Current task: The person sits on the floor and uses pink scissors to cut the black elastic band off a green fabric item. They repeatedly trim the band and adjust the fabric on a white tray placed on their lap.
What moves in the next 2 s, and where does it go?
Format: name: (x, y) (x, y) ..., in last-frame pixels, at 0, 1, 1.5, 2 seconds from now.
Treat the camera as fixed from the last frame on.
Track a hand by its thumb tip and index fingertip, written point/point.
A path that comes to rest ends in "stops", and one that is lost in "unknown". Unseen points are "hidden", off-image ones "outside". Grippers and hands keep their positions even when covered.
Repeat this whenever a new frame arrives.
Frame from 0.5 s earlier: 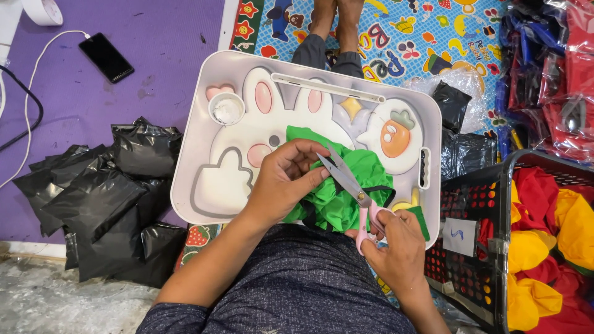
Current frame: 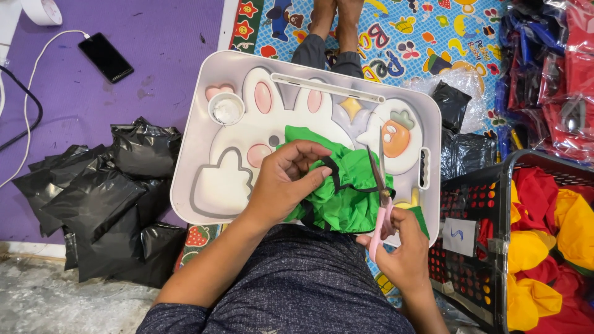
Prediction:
pink-handled scissors: (384, 198) (361, 200) stops
right hand: (360, 238)/(385, 214) (357, 231)/(371, 221) (349, 232)/(375, 216) (351, 228)/(373, 222)

